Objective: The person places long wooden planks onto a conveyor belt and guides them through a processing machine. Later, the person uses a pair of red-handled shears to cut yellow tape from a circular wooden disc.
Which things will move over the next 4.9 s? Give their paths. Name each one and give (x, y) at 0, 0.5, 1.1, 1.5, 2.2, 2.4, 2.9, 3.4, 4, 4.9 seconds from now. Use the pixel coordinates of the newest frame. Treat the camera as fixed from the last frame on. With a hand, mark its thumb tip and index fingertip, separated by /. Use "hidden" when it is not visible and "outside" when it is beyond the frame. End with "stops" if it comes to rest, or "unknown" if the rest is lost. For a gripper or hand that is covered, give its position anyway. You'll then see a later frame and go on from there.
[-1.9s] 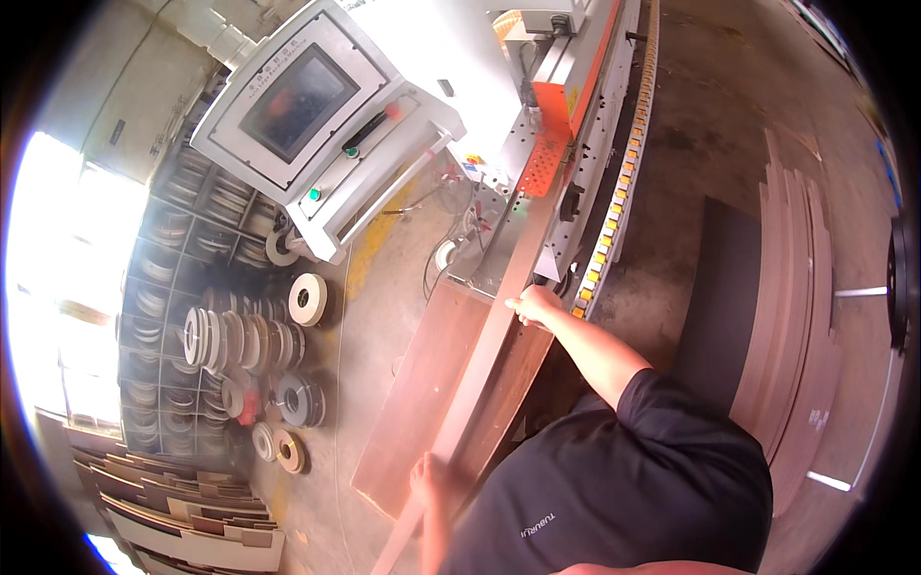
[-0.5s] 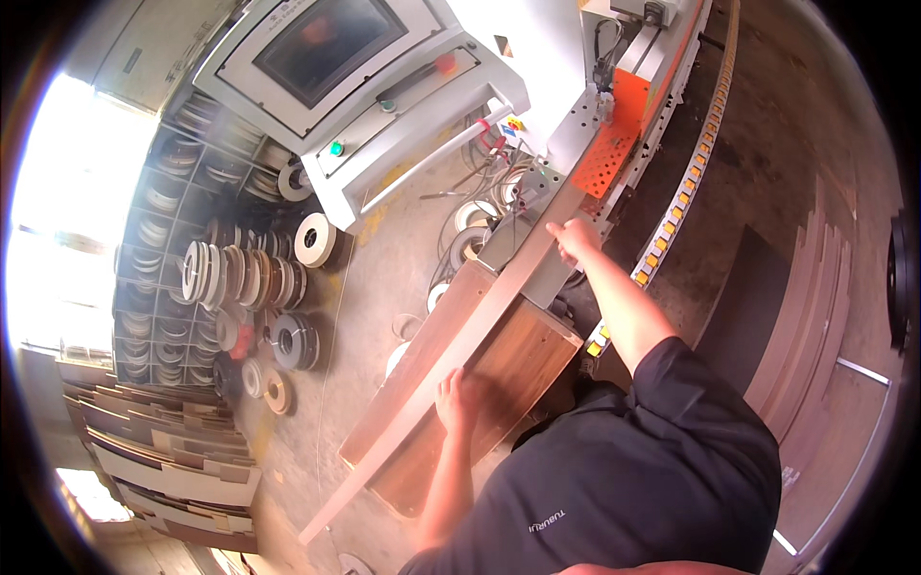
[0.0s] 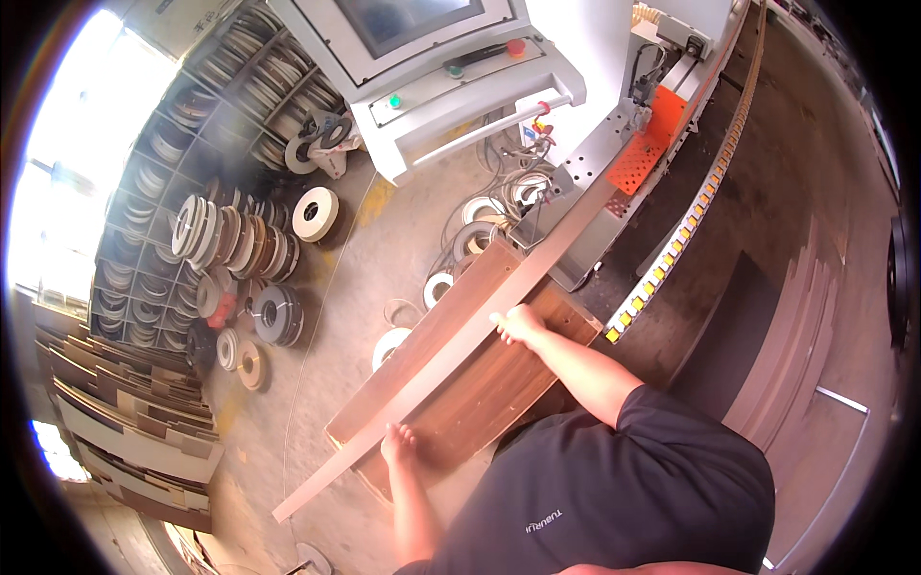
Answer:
long wooden plank: (515, 289) (513, 291) (514, 288) (518, 283) (490, 315) (497, 307) (510, 295) (553, 257) (579, 225) (587, 213)
left hand: (387, 421)/(400, 422) (405, 412)/(415, 415) (410, 414)/(416, 415) (411, 416)/(417, 420) (426, 422)/(426, 417) (422, 437)/(411, 426) (435, 428)/(416, 410) (468, 400)/(446, 375) (502, 349)/(479, 321) (567, 295)/(559, 269)
right hand: (490, 316)/(502, 331) (534, 266)/(544, 283) (479, 330)/(489, 344) (518, 289)/(526, 301) (486, 321)/(500, 333) (466, 347)/(479, 357) (493, 315)/(503, 328) (578, 379)/(579, 380) (671, 444)/(667, 452) (665, 450)/(656, 461)

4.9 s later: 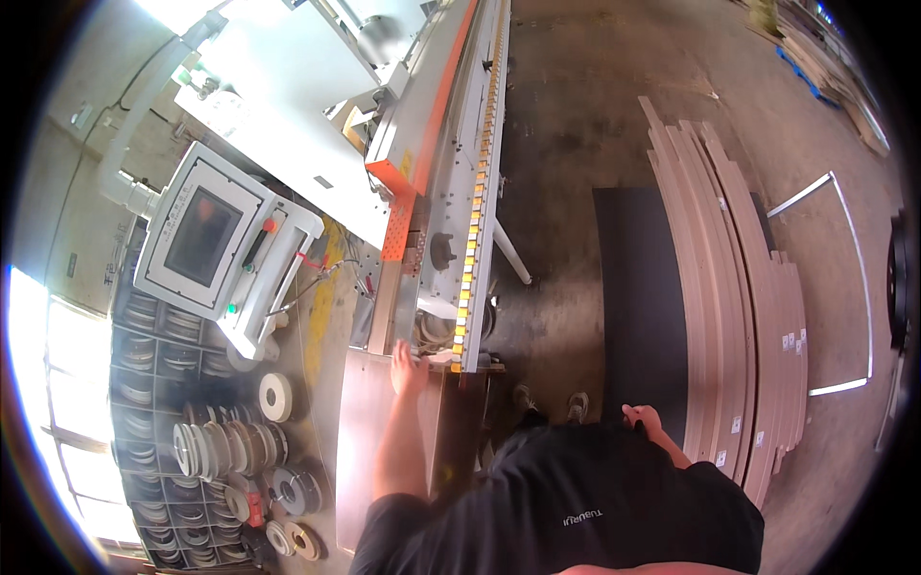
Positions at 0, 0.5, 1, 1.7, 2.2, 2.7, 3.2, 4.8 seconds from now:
left hand: (425, 358)/(408, 344) (441, 373)/(427, 360) stops
right hand: (625, 409)/(629, 422) (632, 421)/(635, 425) (624, 426)/(626, 424) (625, 429)/(626, 425) (622, 422)/(627, 424) stops

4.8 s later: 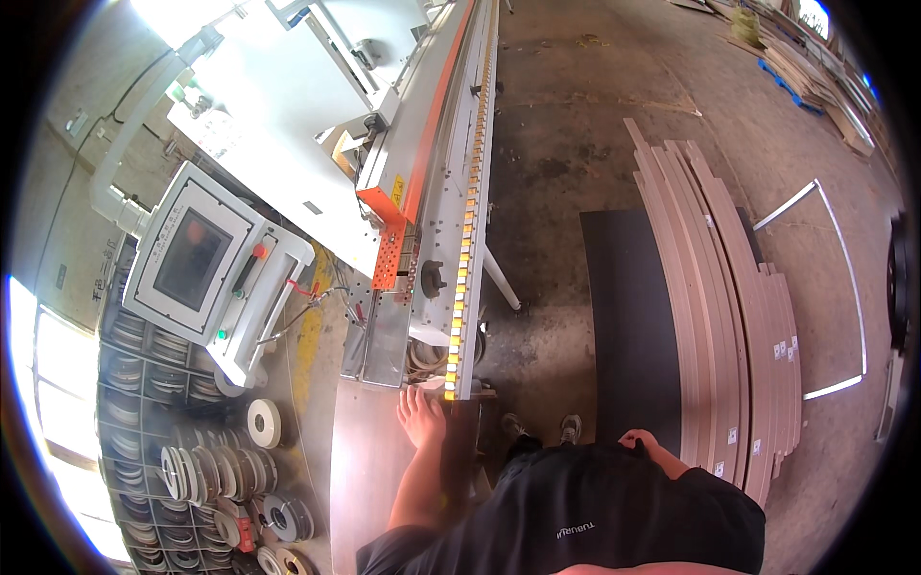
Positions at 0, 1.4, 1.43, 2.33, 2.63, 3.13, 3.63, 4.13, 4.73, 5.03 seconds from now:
long wooden plank with white label: hidden hidden hidden hidden (711, 356) (711, 356) (711, 356) (707, 342) (713, 343) (692, 340)
left hand: (434, 401)/(420, 388) (434, 402)/(421, 389) (435, 402)/(421, 389) (433, 402)/(419, 390) (430, 401)/(417, 388) (430, 387)/(411, 374) (431, 394)/(408, 379) (427, 410)/(398, 386) (437, 406)/(405, 387) (462, 394)/(434, 375)
right hand: (624, 440)/(620, 443) (619, 444)/(620, 445) (619, 444)/(620, 445) (613, 445)/(615, 447) (610, 454)/(610, 455) (605, 490)/(602, 491) (665, 461)/(663, 462) (718, 407)/(737, 404) (734, 399)/(733, 414) (700, 434)/(697, 454)

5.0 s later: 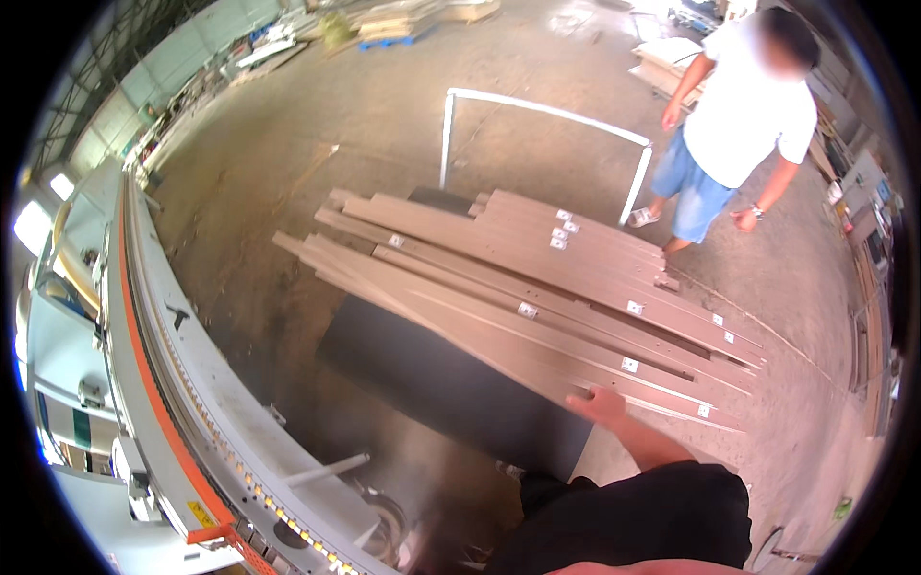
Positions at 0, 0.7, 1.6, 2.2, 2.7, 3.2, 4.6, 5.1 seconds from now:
long wooden plank with white label: (482, 338) (236, 448) outside outside outside outside outside outside
left hand: (407, 573)/outside outside outside outside outside outside outside outside
right hand: (570, 400)/(591, 402) (482, 555)/(489, 522) outside outside outside outside outside outside

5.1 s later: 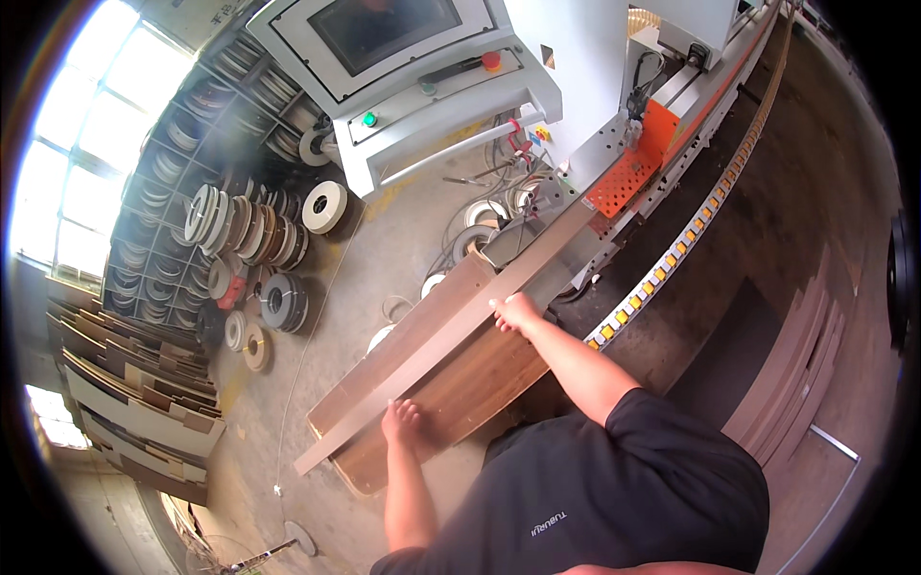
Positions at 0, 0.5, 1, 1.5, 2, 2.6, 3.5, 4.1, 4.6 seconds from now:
long wooden plank with white label: (492, 298) (513, 282) (520, 276) (520, 276) (538, 259) (548, 251) (568, 235) (579, 216) hidden
left hand: (388, 399)/(400, 399) (392, 397)/(402, 399) (399, 392)/(409, 394) (391, 403)/(401, 401) (415, 380)/(425, 386) (453, 364)/(461, 370) (456, 374)/(459, 379) (448, 369)/(451, 374) (481, 415)/(483, 410)
right hand: (491, 302)/(499, 317) (535, 259)/(540, 279) (543, 252)/(552, 269) (474, 318)/(481, 333) (520, 278)/(526, 296) (498, 296)/(505, 311) (543, 261)/(546, 280) (588, 216)/(586, 228) (470, 326)/(470, 321)

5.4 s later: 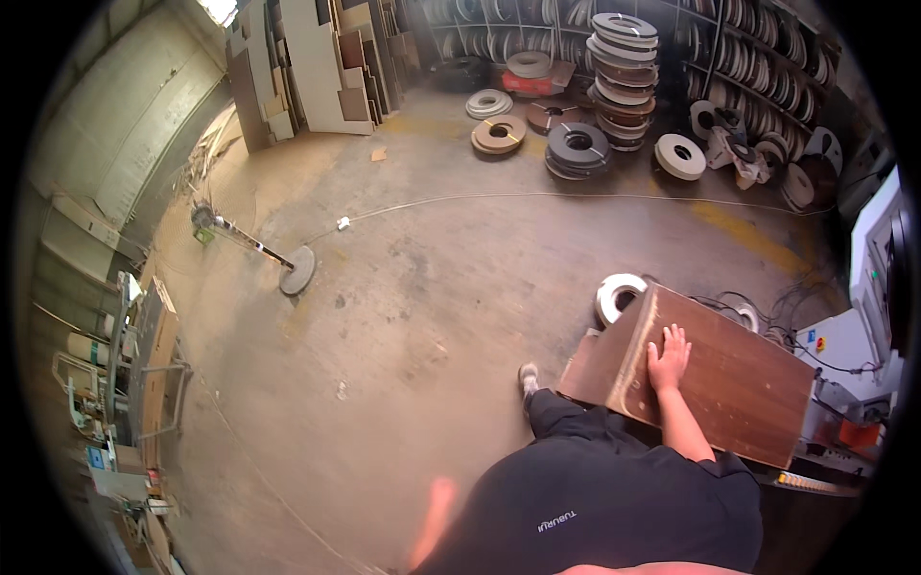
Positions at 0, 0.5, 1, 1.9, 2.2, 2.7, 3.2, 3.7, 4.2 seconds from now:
tan edge-banding roll with yellow tape: (498, 134) (498, 134) (498, 134) (498, 134) (499, 135) (485, 125) (538, 106) (642, 125) (768, 134)
left hand: (453, 478)/(456, 481) (423, 344)/(423, 347) (451, 215)/(449, 220) (504, 144)/(499, 145) (517, 150)/(509, 137) (477, 115)/(478, 120) (582, 101)/(580, 108) (633, 119)/(638, 123) (752, 112)/(756, 119)
right hand: (653, 347)/(668, 328) (551, 252)/(555, 258) (577, 224)/(577, 233) (527, 132)/(546, 149) (520, 127)/(536, 141) (515, 123)/(521, 147) (577, 162)/(570, 170) (688, 180)/(686, 187) (761, 164)/(755, 178)

